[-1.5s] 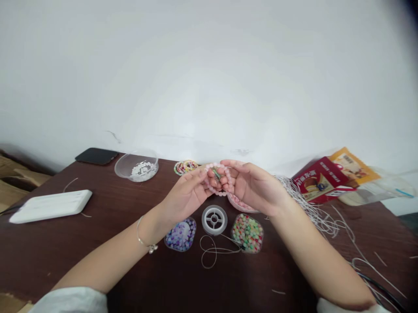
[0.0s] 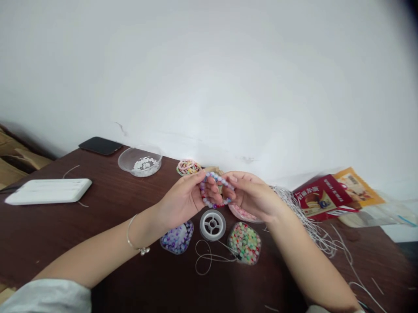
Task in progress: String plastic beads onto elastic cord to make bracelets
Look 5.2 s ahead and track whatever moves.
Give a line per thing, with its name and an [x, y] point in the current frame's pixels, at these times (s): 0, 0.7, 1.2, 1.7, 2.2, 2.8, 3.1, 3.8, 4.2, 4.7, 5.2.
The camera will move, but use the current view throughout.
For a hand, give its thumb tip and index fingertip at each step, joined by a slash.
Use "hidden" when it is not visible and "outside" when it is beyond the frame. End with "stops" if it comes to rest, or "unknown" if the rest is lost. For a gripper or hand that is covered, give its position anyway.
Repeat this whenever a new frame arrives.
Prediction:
blue and purple bead bracelet: [217, 190] [217, 186] [217, 186] [216, 187] [165, 184] [185, 200] [201, 193] [213, 179] [191, 167] [190, 165] hidden
green multicolor bead bracelet: [215, 180] [215, 180] [215, 180] [215, 180] [215, 180] [215, 180] [215, 180] [215, 180] [215, 180] [217, 181] [190, 166]
left hand: [207, 170]/[213, 181] [193, 164]/[214, 171] [194, 165]/[218, 172] [205, 180]/[219, 174] [201, 182]/[206, 147] [232, 186]/[233, 185] [220, 155]/[222, 156] [210, 166]/[213, 169] [196, 166]/[196, 168] [218, 182]/[216, 184] [192, 154]/[194, 152]
right hand: [229, 177]/[223, 184] [230, 176]/[224, 180] [229, 176]/[225, 179] [228, 177]/[224, 180] [241, 170]/[234, 168] [236, 184]/[234, 183] [205, 206]/[213, 202] [222, 180]/[223, 185] [223, 179]/[226, 180] [232, 174]/[232, 175] [229, 177]/[232, 179]

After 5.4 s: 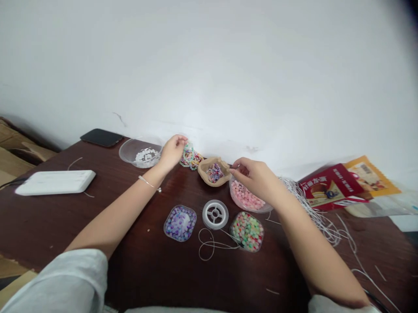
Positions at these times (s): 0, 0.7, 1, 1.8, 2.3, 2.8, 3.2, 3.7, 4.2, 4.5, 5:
red and pink bead bracelet: [214, 172] [210, 172] [208, 172] [233, 289] [196, 182] hidden hidden hidden hidden hidden hidden
white and mint bead bracelet: hidden hidden hidden hidden hidden hidden [213, 183] [220, 175] [227, 191] [242, 226] [247, 235]
small tan tray: [214, 171] [218, 171] [215, 177] [217, 191] stops
left hand: [188, 143]/[191, 141] [221, 178]/[211, 176] [212, 166]/[207, 164] [208, 263]/[222, 238] [207, 171]/[203, 177] [213, 185]/[213, 179] [217, 174]/[216, 176] [214, 164]/[218, 165] [223, 180]/[226, 177] [238, 223]/[246, 206] [227, 203]/[250, 215]
right hand: [232, 170]/[234, 172] [230, 176]/[233, 178] [230, 176]/[232, 176] [253, 271]/[247, 253] [288, 272]/[277, 266] [248, 292]/[249, 303] [225, 310]/outside [222, 301]/[225, 299] [221, 297]/[224, 299] [234, 300]/[237, 307] [258, 244]/[254, 254]

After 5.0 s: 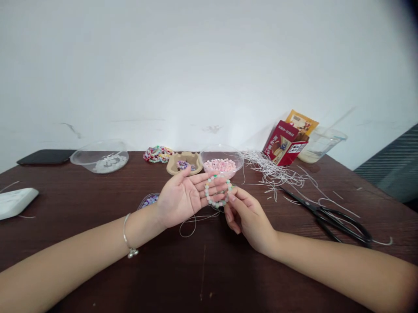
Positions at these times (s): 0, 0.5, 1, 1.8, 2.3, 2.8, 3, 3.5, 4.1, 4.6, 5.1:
white and mint bead bracelet: [218, 190] [224, 188] [222, 222] [219, 204] [216, 207] [215, 201] [214, 203] [213, 198] [133, 147] [125, 184] [120, 186]
left hand: [194, 168]/[218, 173] [188, 164]/[220, 176] [208, 188]/[240, 216] [199, 181]/[225, 195] [199, 182]/[229, 192] [203, 184]/[227, 188] [200, 182]/[225, 185] [204, 185]/[226, 184] [128, 143]/[130, 134] [133, 179]/[138, 178] [115, 198]/[126, 189]
right hand: [229, 192]/[229, 205] [236, 184]/[232, 192] [228, 210]/[232, 222] [223, 221]/[228, 222] [226, 267]/[217, 259] outside outside outside outside outside outside

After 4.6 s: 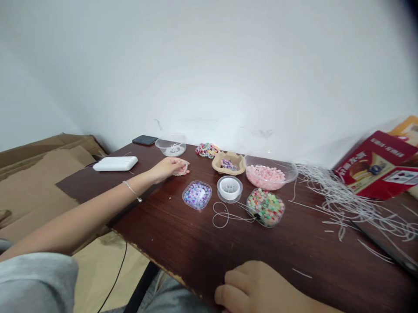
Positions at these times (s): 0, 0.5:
left hand: [186, 164]/[189, 165] [173, 175]/[180, 171]

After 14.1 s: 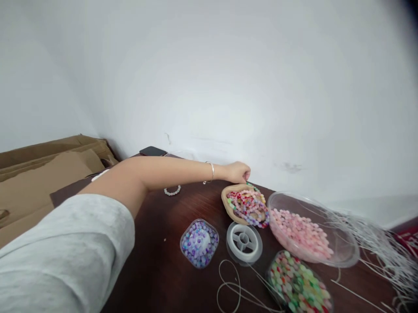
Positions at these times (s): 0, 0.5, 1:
bunch of colorful bead bracelets: [248, 206] [248, 206] [246, 187]
small tan tray: [243, 204] [245, 209] [240, 192]
left hand: [243, 183]/[246, 182] [246, 192]/[250, 188] [243, 191]/[243, 189]

